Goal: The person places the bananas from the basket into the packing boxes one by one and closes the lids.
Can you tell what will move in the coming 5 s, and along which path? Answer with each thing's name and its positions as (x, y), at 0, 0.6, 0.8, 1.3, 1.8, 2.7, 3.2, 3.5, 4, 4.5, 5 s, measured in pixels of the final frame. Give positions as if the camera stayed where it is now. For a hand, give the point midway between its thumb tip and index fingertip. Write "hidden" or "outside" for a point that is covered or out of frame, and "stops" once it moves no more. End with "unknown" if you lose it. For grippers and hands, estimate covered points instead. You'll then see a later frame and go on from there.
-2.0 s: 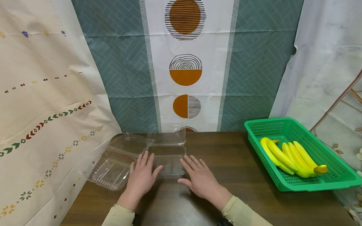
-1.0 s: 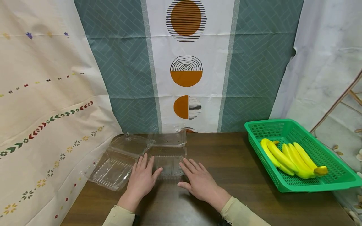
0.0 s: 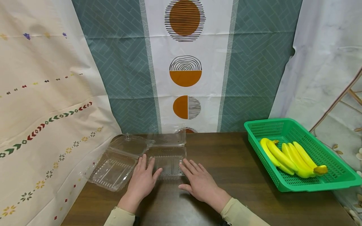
clear plastic clamshell box: (166, 154) (168, 154) (168, 155) (171, 154) (174, 155) (183, 156) (187, 156) (190, 156) (194, 156) (198, 157) (202, 157)
right hand: (178, 176) (179, 176) (180, 176) (183, 177) (187, 178) unknown

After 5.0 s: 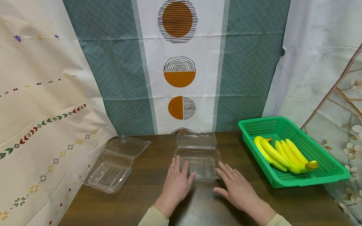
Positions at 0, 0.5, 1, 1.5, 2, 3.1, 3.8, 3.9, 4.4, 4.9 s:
clear plastic clamshell box: (197, 156) (201, 157) (204, 156) (207, 156) (208, 157) stops
left hand: (189, 168) (193, 169) (197, 170) (199, 170) (201, 171) unknown
right hand: (214, 180) (218, 179) (222, 178) (225, 177) (227, 177) stops

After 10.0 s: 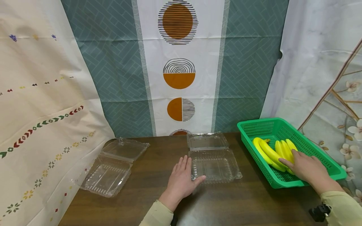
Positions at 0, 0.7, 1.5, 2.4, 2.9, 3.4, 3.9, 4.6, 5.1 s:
yellow banana bunch: (269, 155) (269, 155) (269, 155) (269, 155) (266, 152) (266, 151) (265, 150) (267, 147) (266, 141)
right hand: (286, 156) (287, 160) (277, 161) (274, 161) (270, 158) (271, 156) (273, 153) (276, 152) (277, 146)

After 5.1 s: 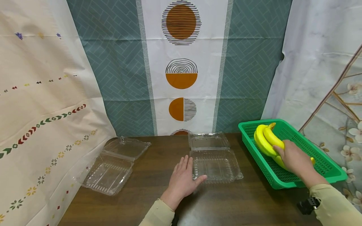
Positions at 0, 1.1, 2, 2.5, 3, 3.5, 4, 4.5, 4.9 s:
yellow banana bunch: (268, 141) (259, 134) (243, 137) (232, 142) (225, 148) (219, 155) (216, 158) (213, 162) (211, 165)
right hand: (278, 147) (269, 141) (253, 145) (243, 148) (235, 154) (229, 159) (225, 163) (221, 165) (219, 167)

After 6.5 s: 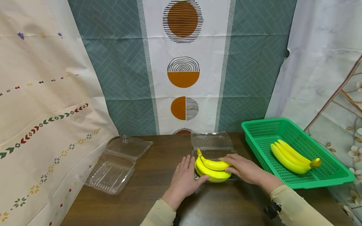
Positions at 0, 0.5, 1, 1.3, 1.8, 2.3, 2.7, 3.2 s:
right hand: (221, 166) (222, 163) (225, 161) (226, 158) (229, 153) (230, 150) stops

